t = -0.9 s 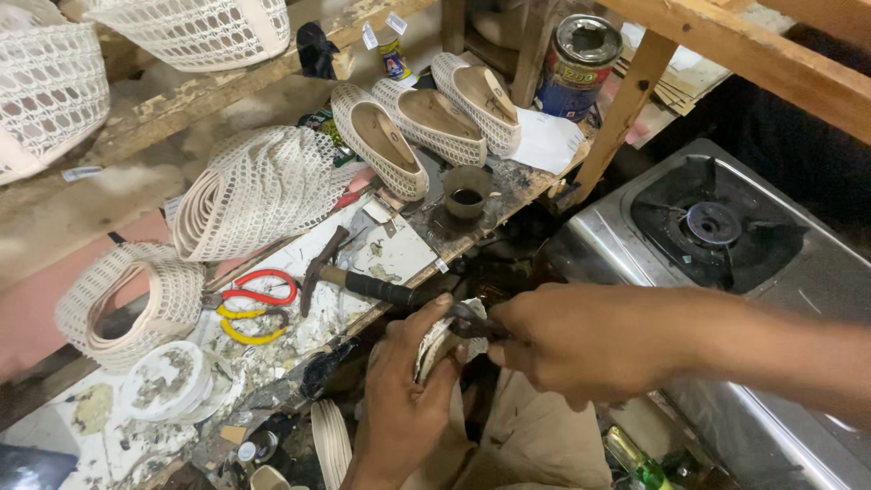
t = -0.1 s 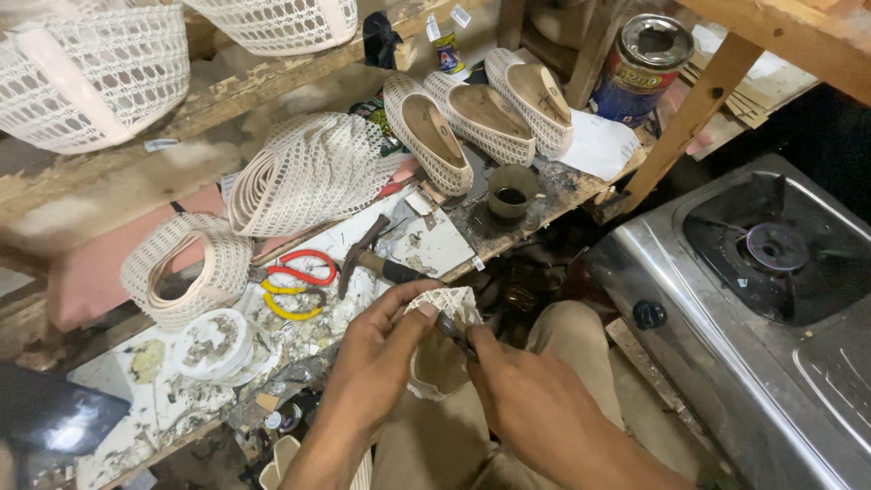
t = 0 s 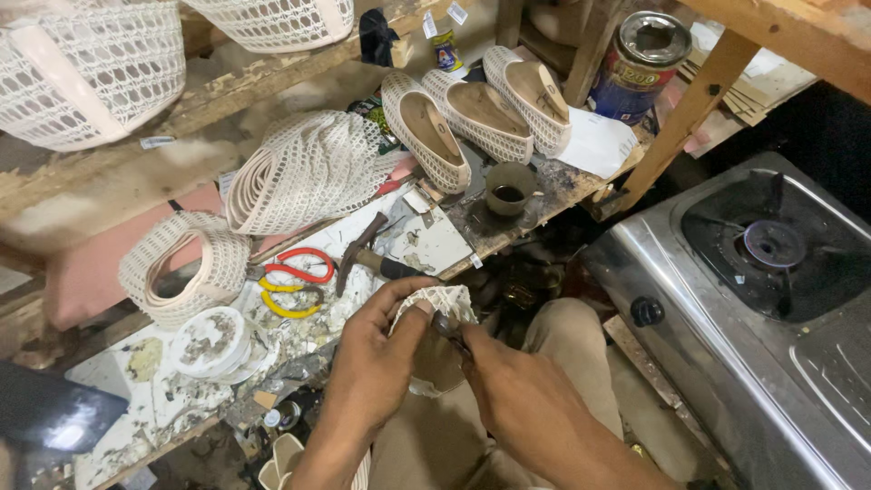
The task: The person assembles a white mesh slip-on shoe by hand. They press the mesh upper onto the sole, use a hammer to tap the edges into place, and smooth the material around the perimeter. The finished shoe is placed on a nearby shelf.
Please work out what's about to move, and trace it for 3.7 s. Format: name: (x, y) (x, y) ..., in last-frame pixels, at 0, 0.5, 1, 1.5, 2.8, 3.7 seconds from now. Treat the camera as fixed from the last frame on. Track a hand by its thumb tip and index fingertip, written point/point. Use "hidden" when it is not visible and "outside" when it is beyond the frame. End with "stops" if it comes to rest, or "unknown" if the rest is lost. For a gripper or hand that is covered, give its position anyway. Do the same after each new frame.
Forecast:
white mesh slip-on shoe: (433, 340) (441, 337) (425, 342) (439, 357) (453, 373) (480, 434)
dark metal pincers: (450, 333) (467, 318) (447, 423) hidden hidden hidden
left hand: (427, 307)/(437, 289) (445, 348)/(427, 279) (424, 335)/(394, 275) (372, 322)/(379, 301) (419, 353)/(421, 329) (437, 413)/(455, 405)
right hand: (475, 370)/(470, 335) (465, 343)/(476, 323) (468, 446)/(470, 430) (520, 424)/(516, 371) (498, 431)/(511, 376) (536, 412)/(519, 409)

